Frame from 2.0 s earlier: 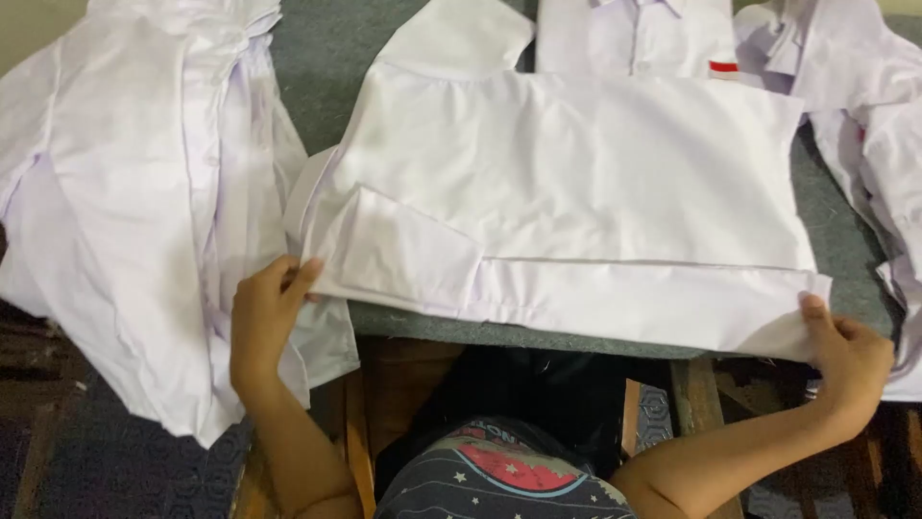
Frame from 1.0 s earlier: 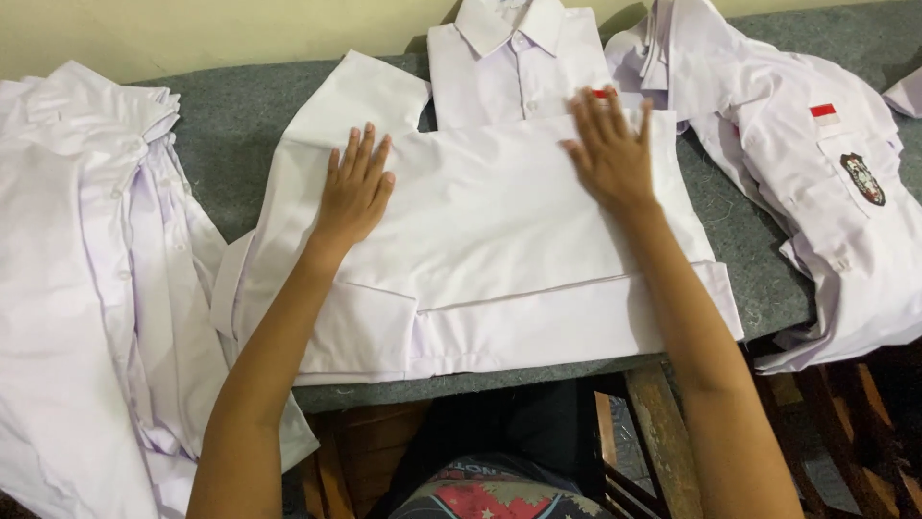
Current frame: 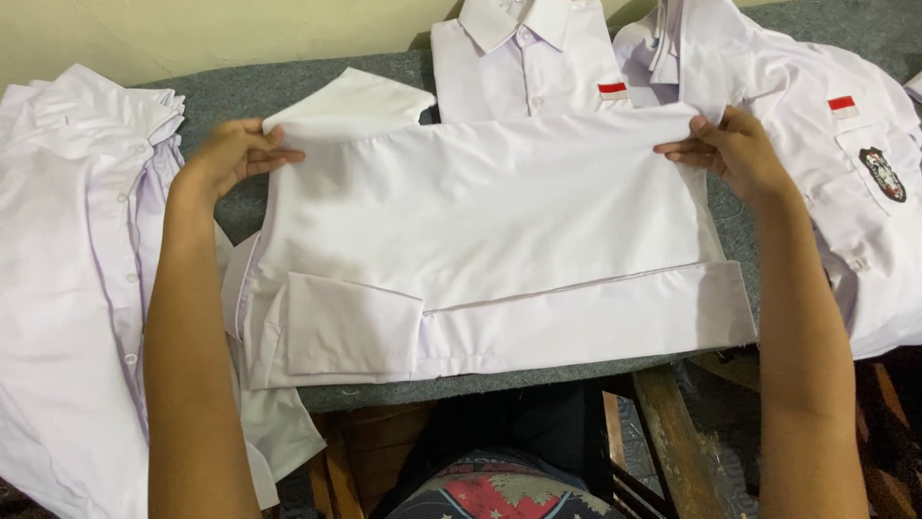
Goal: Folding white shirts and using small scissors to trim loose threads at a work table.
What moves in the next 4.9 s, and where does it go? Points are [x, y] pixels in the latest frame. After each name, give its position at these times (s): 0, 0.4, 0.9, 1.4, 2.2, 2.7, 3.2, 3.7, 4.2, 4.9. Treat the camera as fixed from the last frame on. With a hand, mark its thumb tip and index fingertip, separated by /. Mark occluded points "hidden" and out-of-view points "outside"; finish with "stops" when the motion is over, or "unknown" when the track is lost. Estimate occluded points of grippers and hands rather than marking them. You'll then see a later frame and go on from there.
white short-sleeved shirt: [493, 242] [493, 265] [496, 272] stops
left hand: [276, 150]/[291, 131] [271, 193]/[280, 184] [292, 205]/[289, 211] [301, 222]/[306, 206] [331, 216]/[348, 221] [398, 225]/[381, 179] [298, 206]/[295, 174] [264, 206]/[273, 227] [277, 205]/[278, 196] [272, 195]/[231, 164]
right hand: [690, 117]/[685, 137] [705, 168]/[694, 168] [677, 205]/[671, 194] [677, 218]/[679, 193] [633, 216]/[626, 207] [591, 214]/[606, 188] [703, 198]/[710, 178] [686, 199]/[708, 242] [693, 205]/[710, 197] [698, 198]/[701, 173]

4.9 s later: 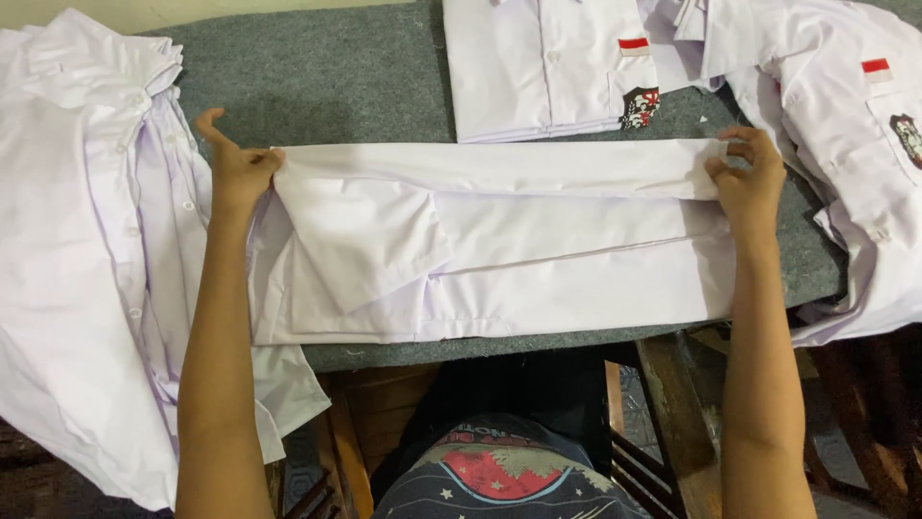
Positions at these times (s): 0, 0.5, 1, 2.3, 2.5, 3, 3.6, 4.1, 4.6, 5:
white short-sleeved shirt: [498, 241] [497, 239] [497, 239] [510, 234] [510, 236] [504, 240] [498, 241] [495, 238] [494, 245] [476, 240]
left hand: [272, 152]/[230, 117] [400, 156]/[397, 117] [434, 202]/[432, 155] [372, 198]/[340, 153] [373, 199]/[345, 152] [372, 194]/[344, 155] [431, 225]/[406, 181] [719, 333]/[712, 225] [667, 225]/[610, 190] [591, 244]/[567, 223]
right hand: [715, 164]/[720, 137] [614, 162]/[611, 153] [634, 170]/[647, 144] [379, 203]/[371, 164] [412, 199]/[406, 158] [558, 195]/[568, 161] [729, 186]/[752, 157] [730, 202]/[722, 219] [743, 190]/[712, 186] [643, 218]/[661, 190]

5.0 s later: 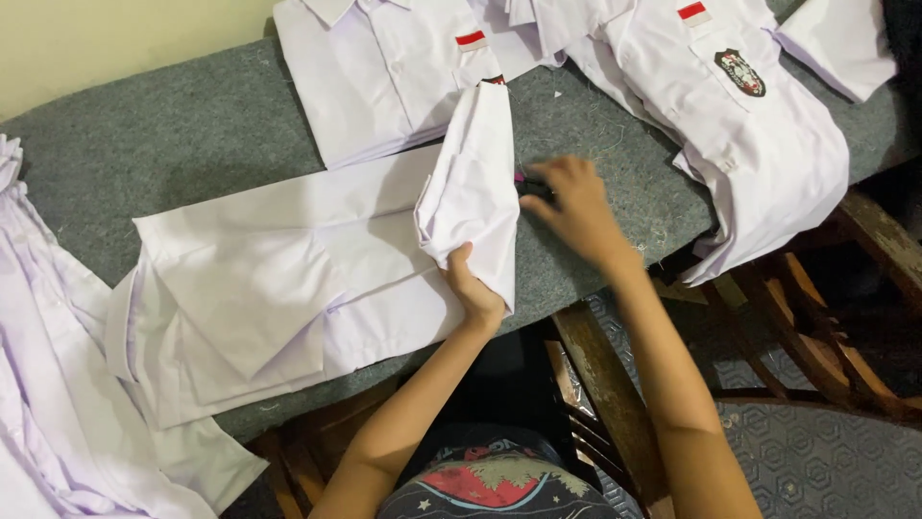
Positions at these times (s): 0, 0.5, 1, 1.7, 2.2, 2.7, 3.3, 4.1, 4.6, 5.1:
black and pink thread snips: [533, 186] [663, 135] [458, 194] [363, 251] [348, 266] [345, 254] [350, 244] [348, 247] [339, 254] [340, 278]
left hand: [468, 240]/[447, 224] [573, 252]/[558, 176] [514, 333]/[531, 320] [302, 289]/[305, 262] [315, 285]/[312, 275] [310, 279]/[305, 272] [321, 287]/[309, 266] [317, 281]/[311, 270] [292, 275]/[287, 275] [287, 280]/[285, 283]
right hand: [518, 200]/[527, 170] [653, 143]/[657, 142] [457, 195]/[456, 204] [349, 272]/[350, 268] [325, 277]/[331, 266] [320, 274]/[340, 279] [328, 267]/[334, 270] [321, 265]/[329, 268] [331, 269]/[347, 248] [340, 293]/[338, 267]

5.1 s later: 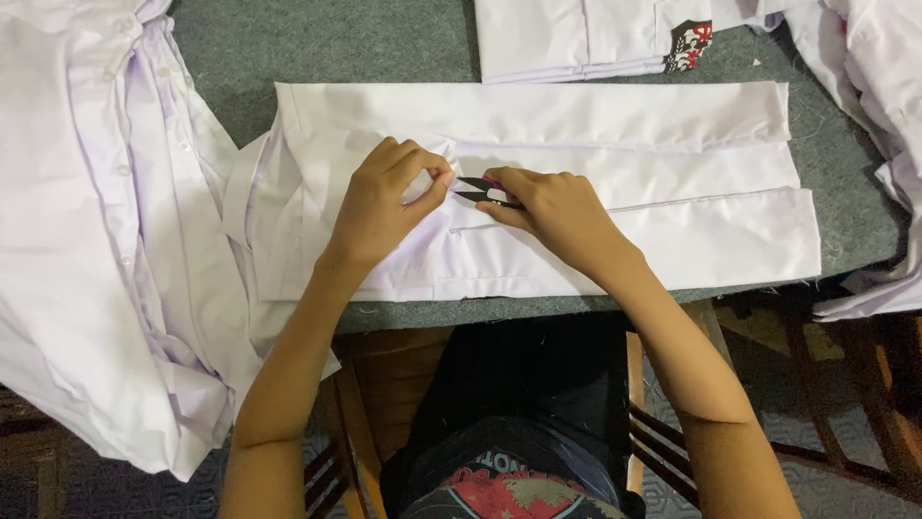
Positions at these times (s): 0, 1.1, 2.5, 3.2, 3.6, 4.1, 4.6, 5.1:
black and pink thread snips: [490, 192] [469, 179] [476, 184] [526, 177] [836, 135] [835, 165] stops
left hand: [447, 174]/[447, 176] [438, 174]/[438, 174] [444, 183]/[444, 185] [475, 190]/[481, 177] [554, 222]/[567, 204] [630, 154]/[647, 112] [622, 169]/[652, 128] [628, 168]/[650, 128]
right hand: [488, 207]/[489, 180] [472, 188]/[471, 163] [482, 185]/[481, 172] [492, 198]/[492, 187] [823, 127]/[826, 129] [809, 119]/[797, 87] [718, 121]/[738, 91] [709, 115]/[717, 70]

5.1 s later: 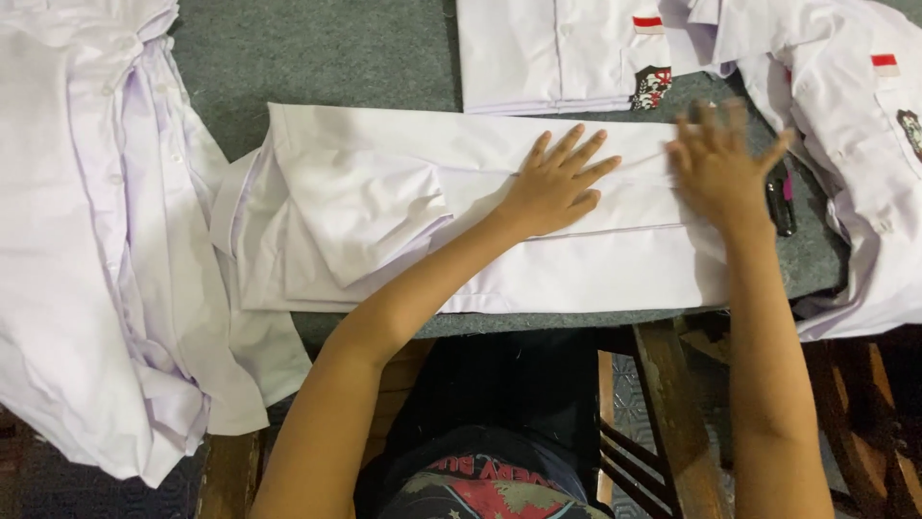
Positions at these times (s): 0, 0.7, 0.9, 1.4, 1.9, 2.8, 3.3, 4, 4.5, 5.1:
left hand: [597, 193]/[618, 158] [573, 228]/[579, 214] [440, 222]/[459, 223] [281, 229]/[321, 190] [308, 127]/[303, 170] [300, 135]/[297, 152] [340, 144]/[331, 118] [357, 166]/[347, 124] [360, 168]/[347, 124] [396, 167]/[386, 119]
right hand: [669, 149]/[677, 109] [592, 175]/[581, 151] [478, 209]/[463, 190] [426, 184]/[418, 181] [411, 119]/[413, 124] [422, 121]/[430, 120] [368, 146]/[355, 118] [404, 166]/[403, 130] [508, 165]/[516, 133] [733, 166]/[749, 141]

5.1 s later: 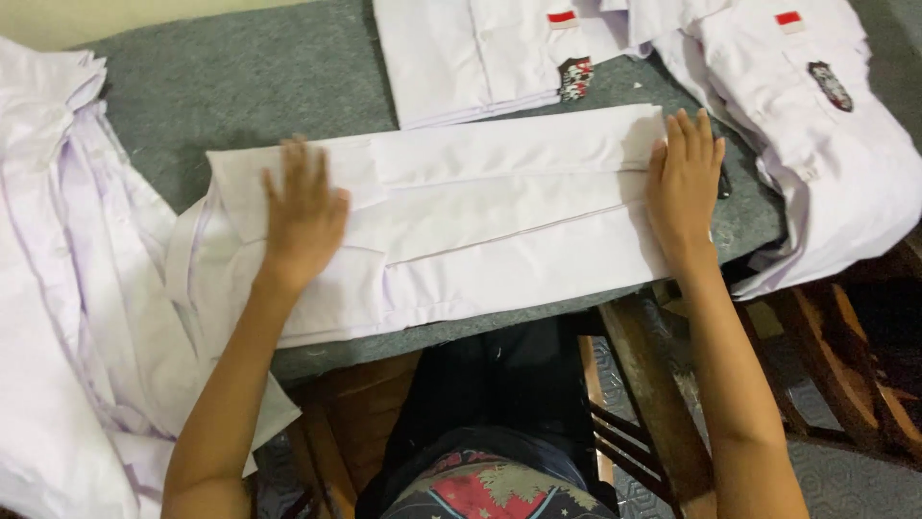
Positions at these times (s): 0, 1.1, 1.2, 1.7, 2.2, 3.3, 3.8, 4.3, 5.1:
white short-sleeved shirt: [439, 223] [465, 231] [464, 229] [461, 228] [467, 229] [424, 227] [411, 229] stops
left hand: [342, 196]/[324, 152] [654, 117]/[630, 119] [665, 114]/[646, 107] [653, 76]/[664, 93] [660, 117]/[647, 111] [502, 124]/[525, 133] [552, 153]/[562, 155] [575, 208]/[585, 160] [547, 198]/[546, 147]
right hand: [660, 146]/[670, 120] [663, 273]/[720, 255] [664, 270]/[714, 254] [674, 273]/[721, 253] [658, 271]/[675, 247] [567, 284]/[556, 246] [531, 299]/[534, 250] [526, 301]/[523, 257] [546, 193]/[553, 159]

